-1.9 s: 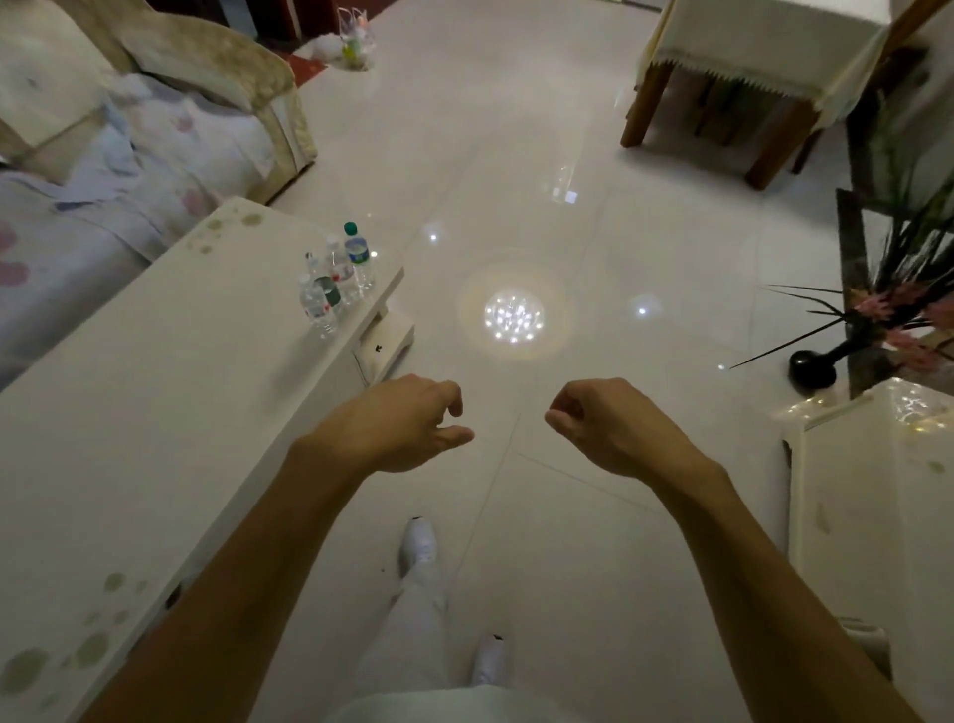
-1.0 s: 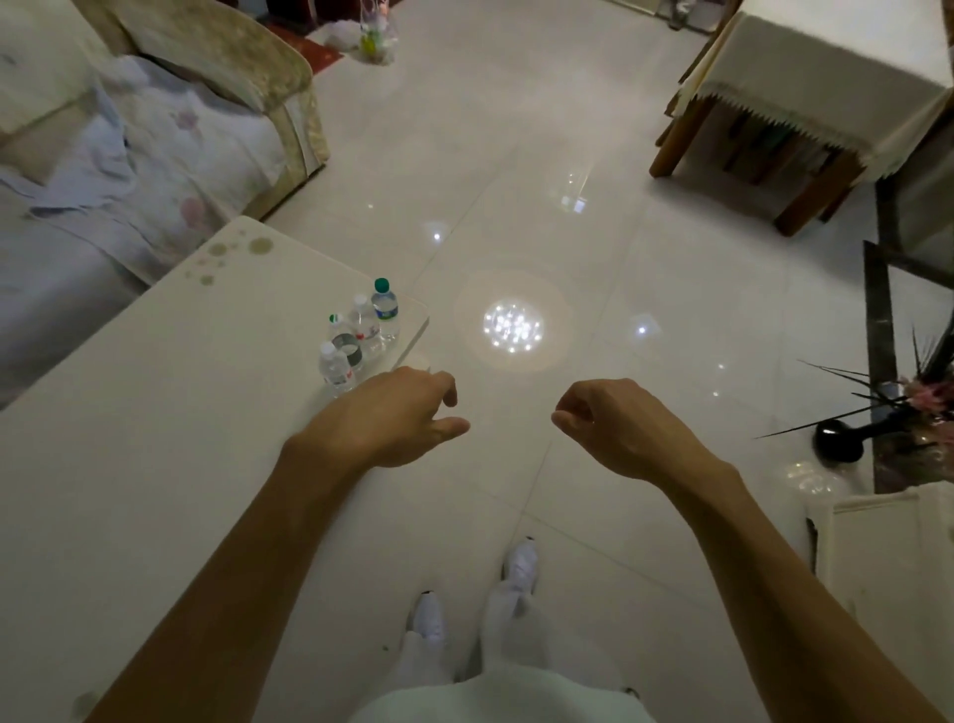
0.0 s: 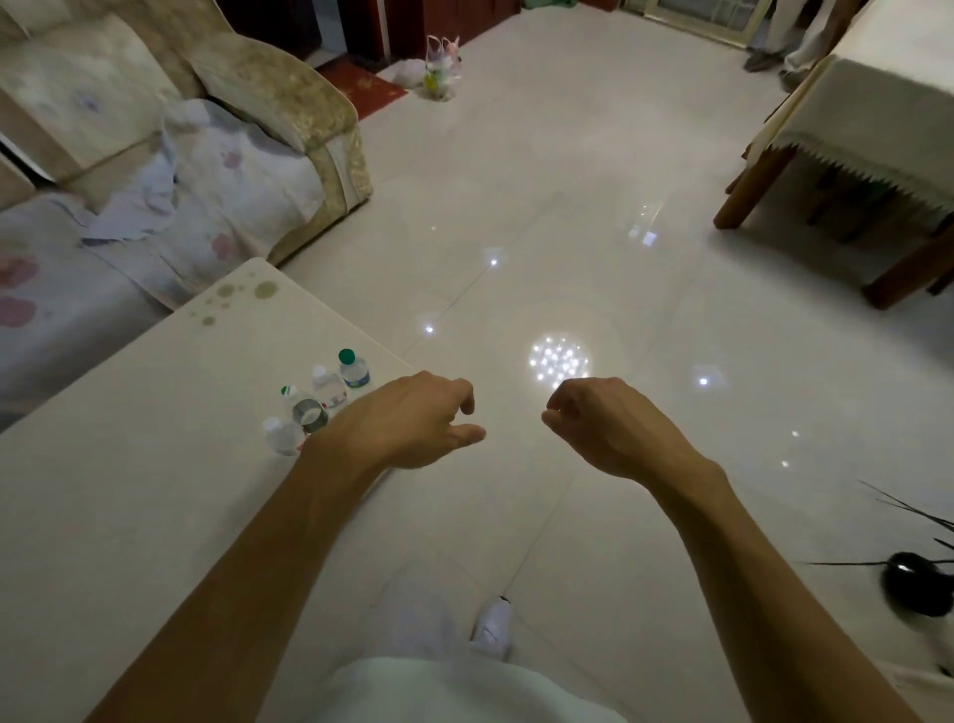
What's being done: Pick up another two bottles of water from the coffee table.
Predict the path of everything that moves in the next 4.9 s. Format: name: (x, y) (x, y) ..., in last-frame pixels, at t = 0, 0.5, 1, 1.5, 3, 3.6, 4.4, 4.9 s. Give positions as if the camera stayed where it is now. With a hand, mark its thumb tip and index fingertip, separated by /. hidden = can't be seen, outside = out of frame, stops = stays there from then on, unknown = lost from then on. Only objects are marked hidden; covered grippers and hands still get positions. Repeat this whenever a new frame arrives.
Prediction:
clear water bottle with green cap: (355, 373) (355, 373) (355, 373) (355, 373) (355, 373) (360, 373) (356, 331) (325, 273)
clear water bottle with white cap: (329, 389) (329, 389) (329, 389) (329, 389) (329, 389) (333, 386) (332, 364) (297, 315)
left hand: (486, 428)/(472, 402) (433, 330)/(423, 320) (329, 258)/(321, 263) (283, 253)/(271, 265) (341, 380)/(306, 383) (348, 378)/(310, 389) (349, 356)/(310, 364) (322, 302)/(272, 312)
right hand: (545, 404)/(550, 409) (483, 314)/(490, 321) (378, 232)/(388, 239) (322, 214)/(328, 221) (361, 382)/(341, 358) (363, 390)/(347, 366) (358, 346)/(347, 322) (326, 286)/(311, 260)

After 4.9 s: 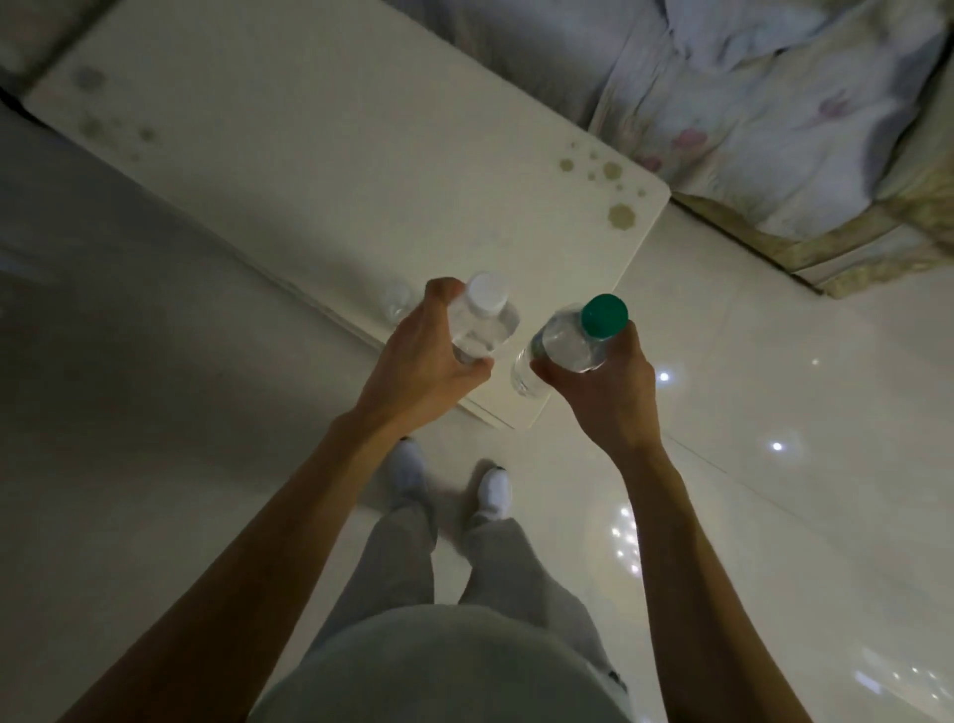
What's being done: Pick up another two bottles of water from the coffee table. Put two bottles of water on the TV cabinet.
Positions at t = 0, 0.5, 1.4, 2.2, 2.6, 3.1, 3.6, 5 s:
clear water bottle with green cap: (566, 343) (560, 316) outside outside outside outside outside outside
clear water bottle with white cap: (480, 321) (425, 345) outside outside outside outside outside outside
left hand: (494, 360)/(465, 291) (476, 377)/(413, 311) outside outside outside outside outside outside
right hand: (530, 358)/(586, 315) (519, 345)/(562, 257) (3, 711)/outside outside outside outside outside outside

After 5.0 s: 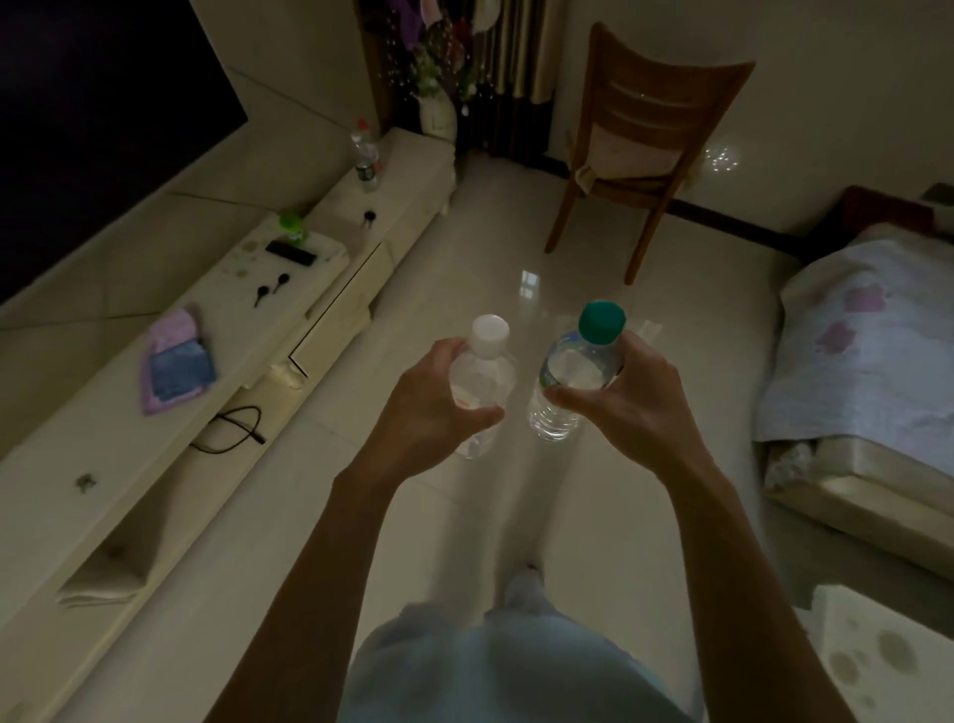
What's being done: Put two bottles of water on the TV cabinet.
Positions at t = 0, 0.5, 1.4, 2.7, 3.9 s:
clear water bottle with green cap: (574, 371) (573, 278) (496, 114) (499, 14) outside
clear water bottle with white cap: (481, 382) (489, 287) (453, 130) (469, 23) outside
left hand: (506, 408)/(472, 339) (517, 306)/(478, 256) (469, 137)/(447, 106) (486, 22)/(460, 12) outside
right hand: (542, 394)/(579, 337) (549, 304)/(571, 256) (479, 126)/(506, 114) (492, 29)/(495, 9) outside

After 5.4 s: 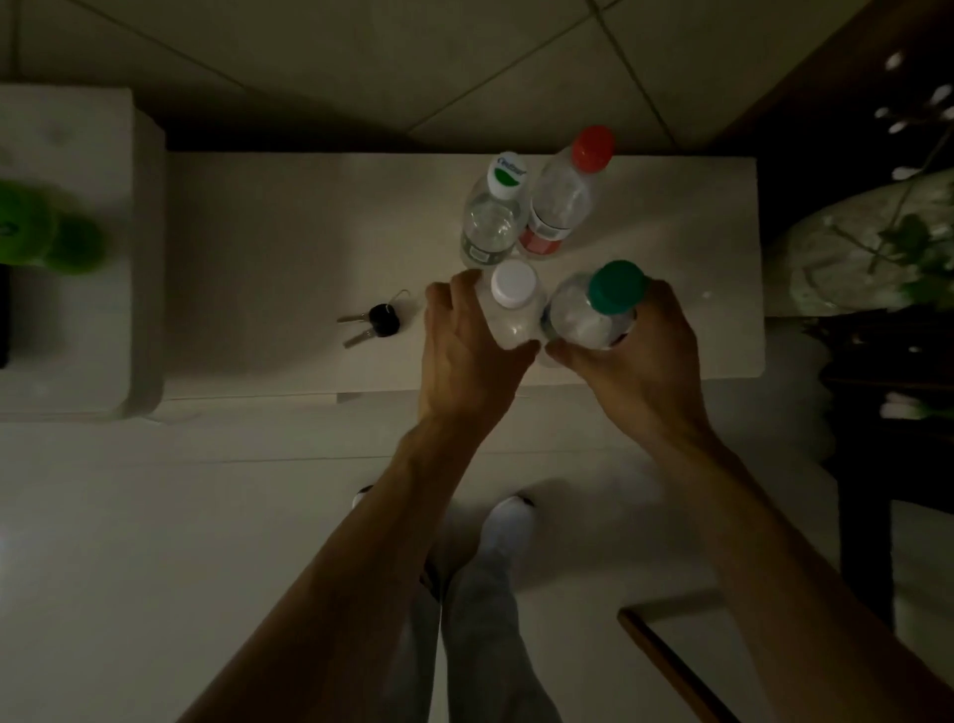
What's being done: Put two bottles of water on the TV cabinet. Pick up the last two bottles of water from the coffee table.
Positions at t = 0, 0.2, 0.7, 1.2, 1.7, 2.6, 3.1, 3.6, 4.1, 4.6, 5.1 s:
clear water bottle with green cap: (587, 309) (585, 270) (579, 257) (579, 253) hidden hidden hidden hidden hidden hidden hidden
clear water bottle with white cap: (510, 306) (512, 275) (515, 277) (510, 273) hidden hidden hidden hidden hidden hidden hidden
left hand: (540, 337)/(483, 272) (541, 300)/(484, 242) (538, 310)/(489, 255) (431, 298)/(426, 275) unknown
right hand: (542, 345)/(594, 280) (540, 297)/(583, 249) (540, 285)/(586, 225) (651, 268)/(667, 227) unknown

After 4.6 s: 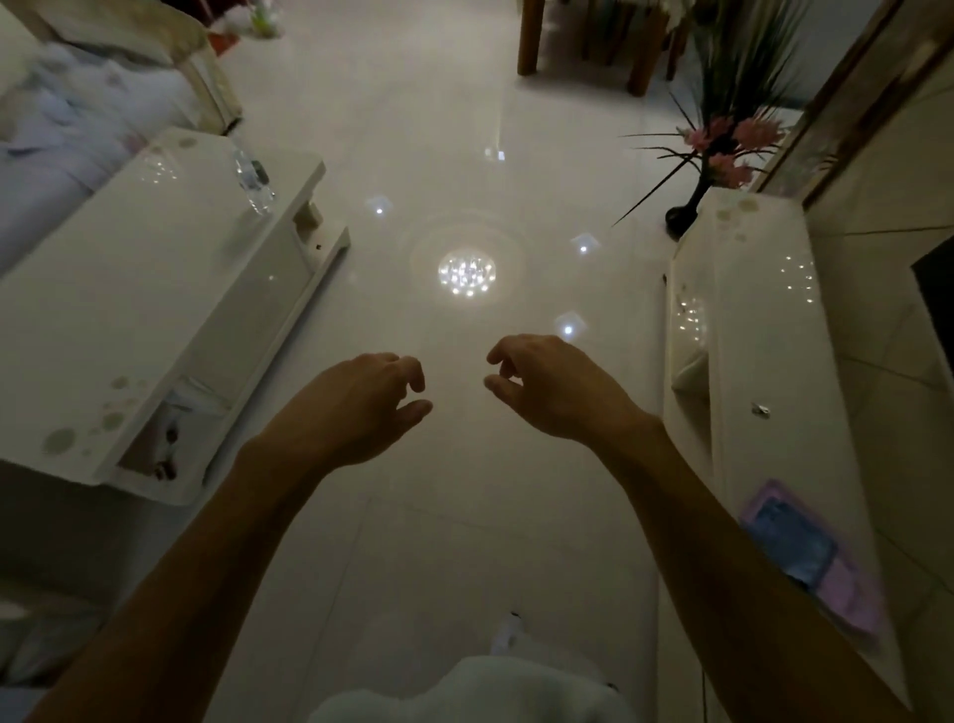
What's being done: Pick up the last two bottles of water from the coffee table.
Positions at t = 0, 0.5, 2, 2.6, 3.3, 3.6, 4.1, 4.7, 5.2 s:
left hand: (435, 400)/(426, 377) (319, 300)/(317, 291) (277, 99)/(273, 102) (215, 49)/(214, 58) (194, 26)/(190, 35) (214, 9)/(209, 19) (197, 29)/(190, 40) (186, 84)/(182, 94) (237, 150)/(220, 158)
right hand: (485, 376)/(490, 353) (373, 292)/(388, 284) (321, 97)/(335, 109) (259, 50)/(269, 58) (236, 22)/(243, 30) (241, 2)/(246, 12) (219, 15)/(223, 26) (213, 56)/(218, 66) (253, 131)/(242, 132)

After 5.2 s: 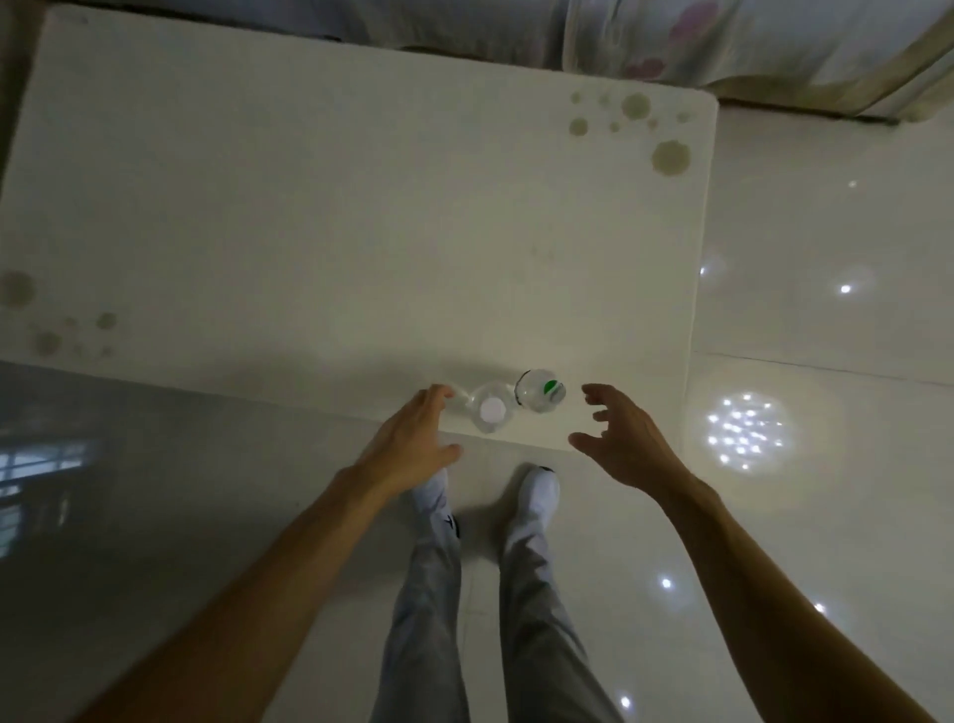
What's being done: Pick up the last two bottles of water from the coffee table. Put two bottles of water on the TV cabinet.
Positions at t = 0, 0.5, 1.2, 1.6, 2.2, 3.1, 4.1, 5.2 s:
green-label water bottle with logo cap: (538, 391) (538, 389) (569, 367) (533, 377) outside outside outside hidden
white-capped water bottle with red label: (489, 407) (491, 409) (426, 396) (305, 446) outside outside outside outside
left hand: (462, 447)/(454, 394) (509, 434)/(481, 382) (456, 422)/(411, 371) (370, 501)/(270, 435) outside outside outside unknown
right hand: (567, 438)/(585, 387) (518, 414)/(541, 368) (533, 403)/(580, 341) (498, 451)/(542, 334) outside outside outside unknown

